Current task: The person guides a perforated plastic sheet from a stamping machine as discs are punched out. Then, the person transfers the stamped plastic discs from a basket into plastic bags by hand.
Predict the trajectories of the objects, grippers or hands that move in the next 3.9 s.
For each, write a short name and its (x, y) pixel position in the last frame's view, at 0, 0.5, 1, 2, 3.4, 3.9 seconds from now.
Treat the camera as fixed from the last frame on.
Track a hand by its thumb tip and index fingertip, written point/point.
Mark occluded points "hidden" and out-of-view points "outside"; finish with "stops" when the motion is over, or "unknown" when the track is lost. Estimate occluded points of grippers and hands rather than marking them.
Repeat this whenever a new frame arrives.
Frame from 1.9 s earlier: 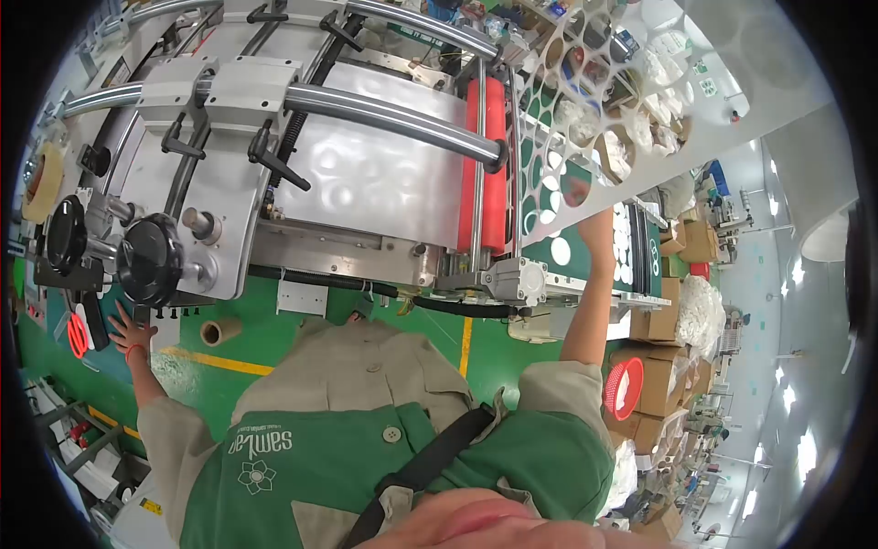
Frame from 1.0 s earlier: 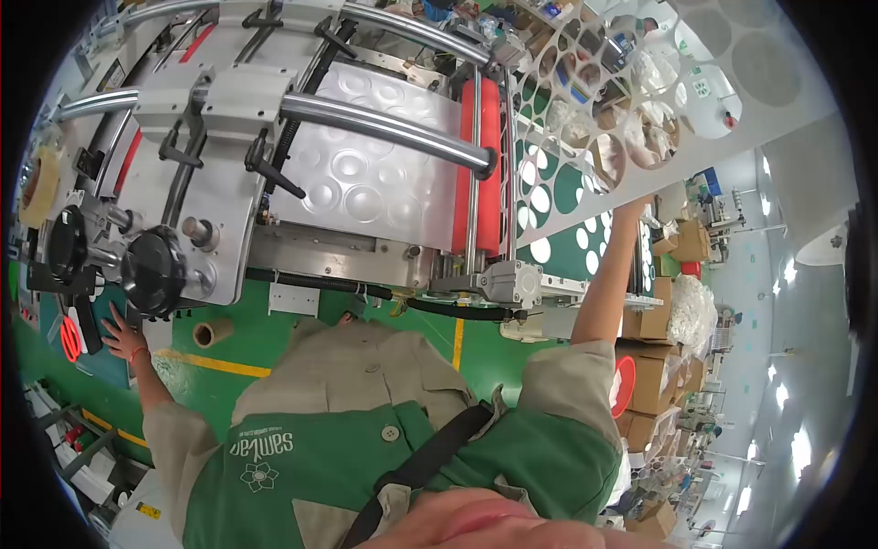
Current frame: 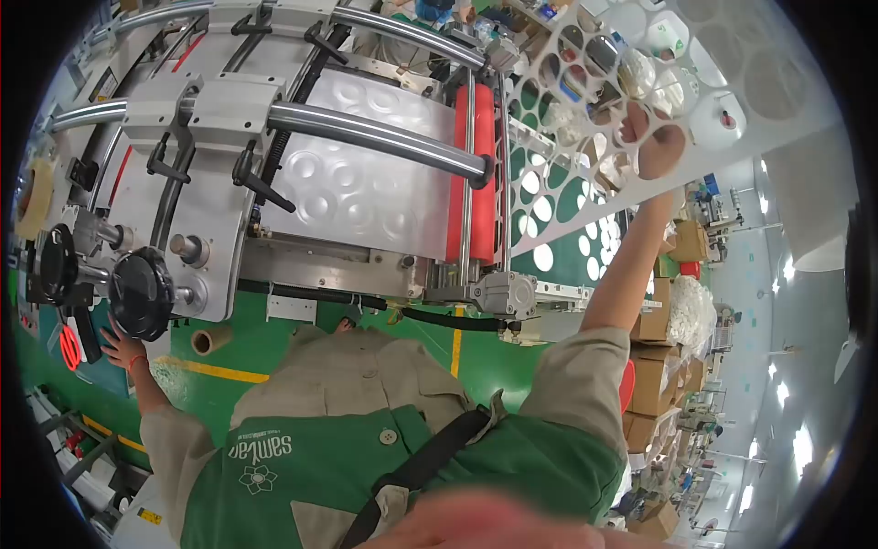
perforated white plastic sheet: (631, 121) (635, 115) (643, 106) (634, 110) (628, 110) (621, 114)
right hand: (634, 107)/(632, 106) (586, 180)/(593, 166) (642, 73)/(690, 45) (599, 143)/(600, 122) (561, 203)/(557, 199) (522, 220)/(518, 201)

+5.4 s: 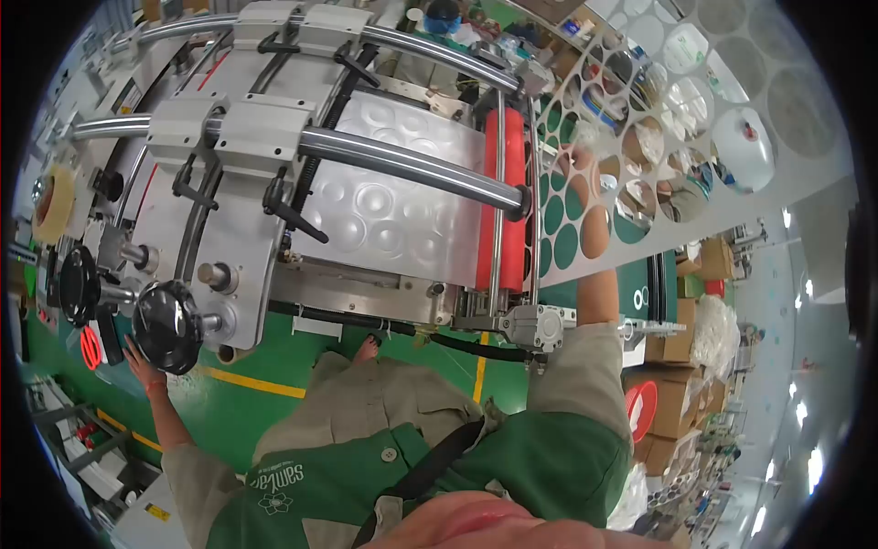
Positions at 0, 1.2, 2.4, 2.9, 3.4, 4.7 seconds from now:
perforated white plastic sheet: (652, 151) (653, 161) (653, 154) (656, 136) (661, 142) (660, 128)
left hand: (146, 355)/(129, 335) (157, 343)/(135, 328) (154, 342)/(134, 319) stops
right hand: (559, 155)/(560, 151) (594, 223)/(593, 213) (556, 240)/(556, 224) (581, 247)/(581, 233) (605, 131)/(606, 110) (607, 239)/(607, 225)

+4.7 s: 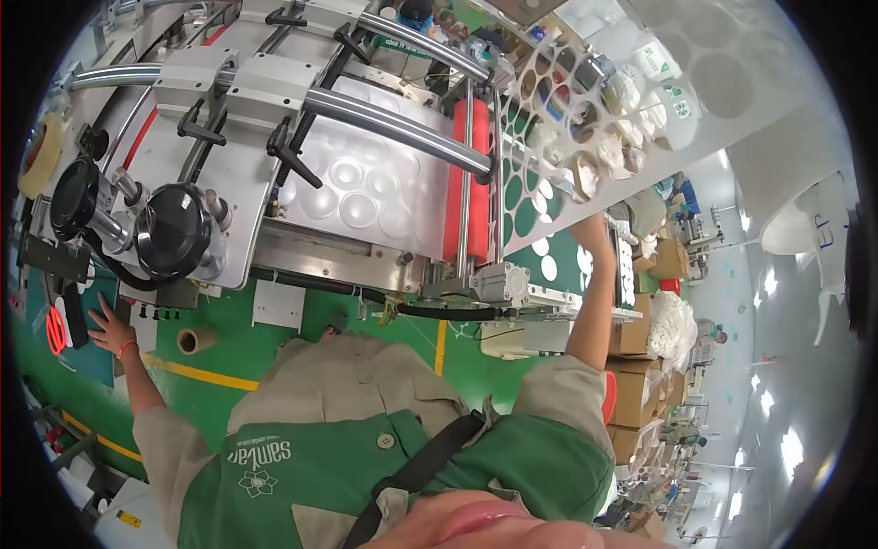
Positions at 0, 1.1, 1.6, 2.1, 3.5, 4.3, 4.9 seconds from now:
perforated white plastic sheet: (615, 117) (609, 118) (611, 119) (608, 131) (604, 138) (610, 125) (604, 122)
left hand: (115, 329)/(98, 293) (115, 328)/(99, 292) (117, 329)/(99, 294) (119, 327)/(98, 293) (116, 355)/(103, 317) (114, 343)/(103, 304) (127, 338)/(98, 294)
right hand: (566, 213)/(565, 201) (565, 186)/(567, 178) (535, 195)/(540, 173) (562, 213)/(564, 193) (509, 227)/(512, 211) (557, 226)/(560, 217) (521, 218)/(521, 194)

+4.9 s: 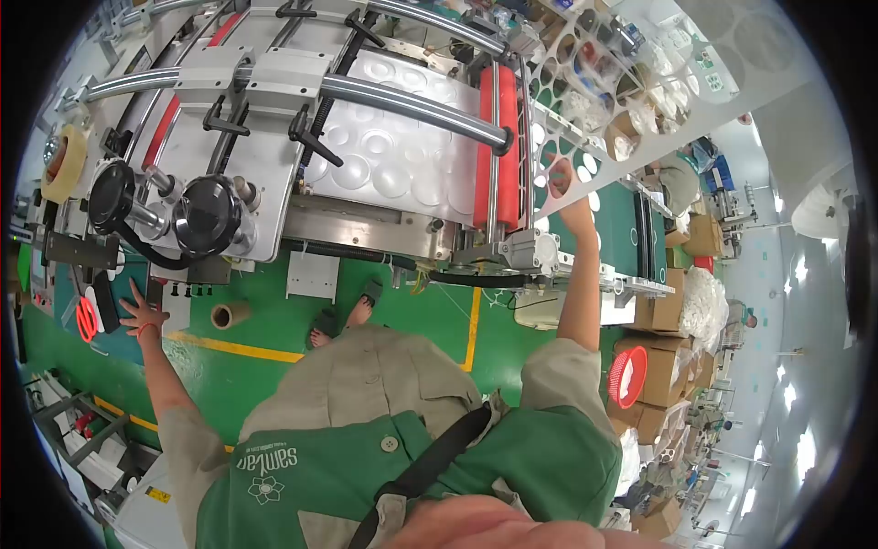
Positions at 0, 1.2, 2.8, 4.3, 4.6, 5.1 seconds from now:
left hand: (161, 318)/(130, 279) (160, 319)/(132, 280) (163, 315)/(126, 290) (536, 367)/(535, 364) (568, 356)/(567, 355) (596, 359)/(594, 356)
right hand: (550, 186)/(550, 161) (555, 170)/(558, 144) (599, 311)/(597, 314) (465, 476)/(459, 470) (512, 445)/(506, 446) (638, 431)/(637, 433)

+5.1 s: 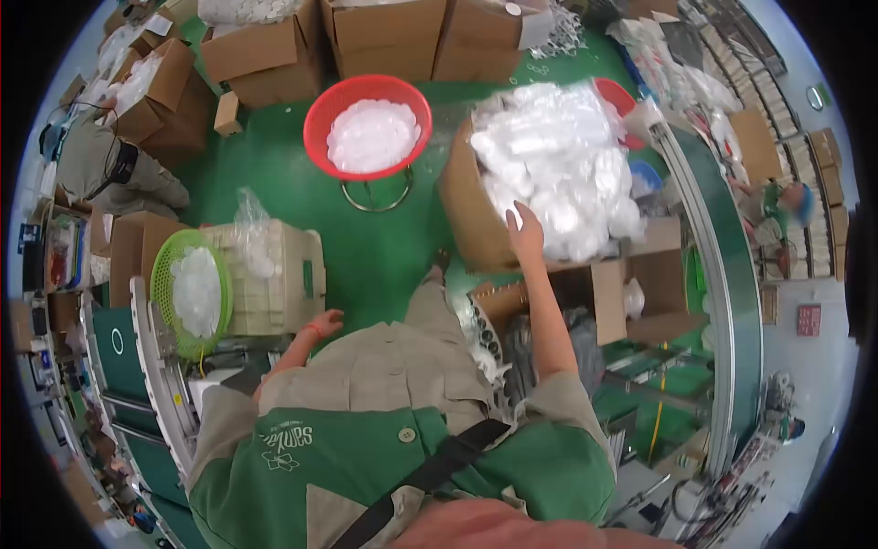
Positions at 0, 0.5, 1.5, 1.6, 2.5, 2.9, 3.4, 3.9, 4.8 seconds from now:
red plastic basket of white discs: (368, 129) (368, 129) (368, 129) (368, 129) (368, 129) (368, 129) (368, 129) (369, 121) (526, 184)
clear plastic bag: (549, 126) (552, 101) (515, 57) (490, 45) (405, 34) (397, 39) (360, 87) (275, 116) (453, 3)
left hand: (340, 327)/(340, 314) (371, 242)/(369, 233) (458, 77)/(496, 107) (418, 57)/(464, 85) (392, 86)/(391, 90) (352, 65)/(352, 59) (321, 131)/(320, 133) (226, 145)/(230, 148) (467, 14)/(468, 11)
right hand: (513, 213)/(518, 203) (528, 135)/(535, 131) (580, 120)/(574, 123) (554, 99)/(547, 102) (462, 50)/(455, 52) (436, 54)/(428, 56) (419, 124)/(424, 134) (410, 148)/(414, 150) (544, 268)/(540, 273)

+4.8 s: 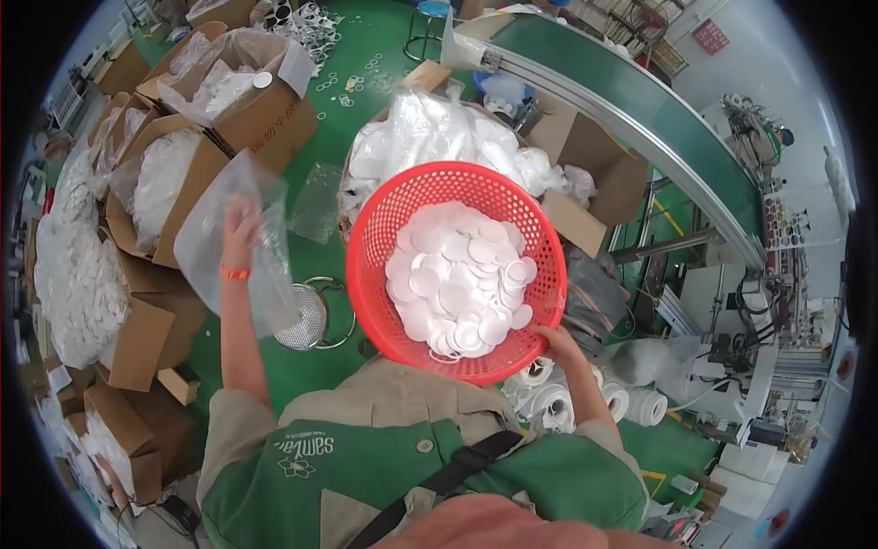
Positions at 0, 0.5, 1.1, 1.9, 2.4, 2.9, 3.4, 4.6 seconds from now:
red plastic basket of white discs: (457, 273) (473, 277) (455, 262) (460, 250) (457, 245) (450, 234) (350, 334) (366, 367)
clear plastic bag: (240, 247) (388, 128) (397, 125) (419, 109) (408, 131) (408, 123) (313, 195) (305, 302)
left hand: (255, 213)/(251, 206) (438, 192)/(439, 172) (315, 124)/(323, 126) (359, 120)/(358, 112) (379, 199)/(384, 194) (354, 206)/(360, 177) (269, 244)/(278, 227) (290, 331)/(298, 324)
right hand: (534, 328)/(532, 325) (479, 180)/(480, 139) (486, 110)/(474, 109) (479, 110)/(480, 105) (488, 170)/(480, 166) (483, 161)/(469, 145) (392, 177)/(378, 169) (361, 272)/(359, 275)

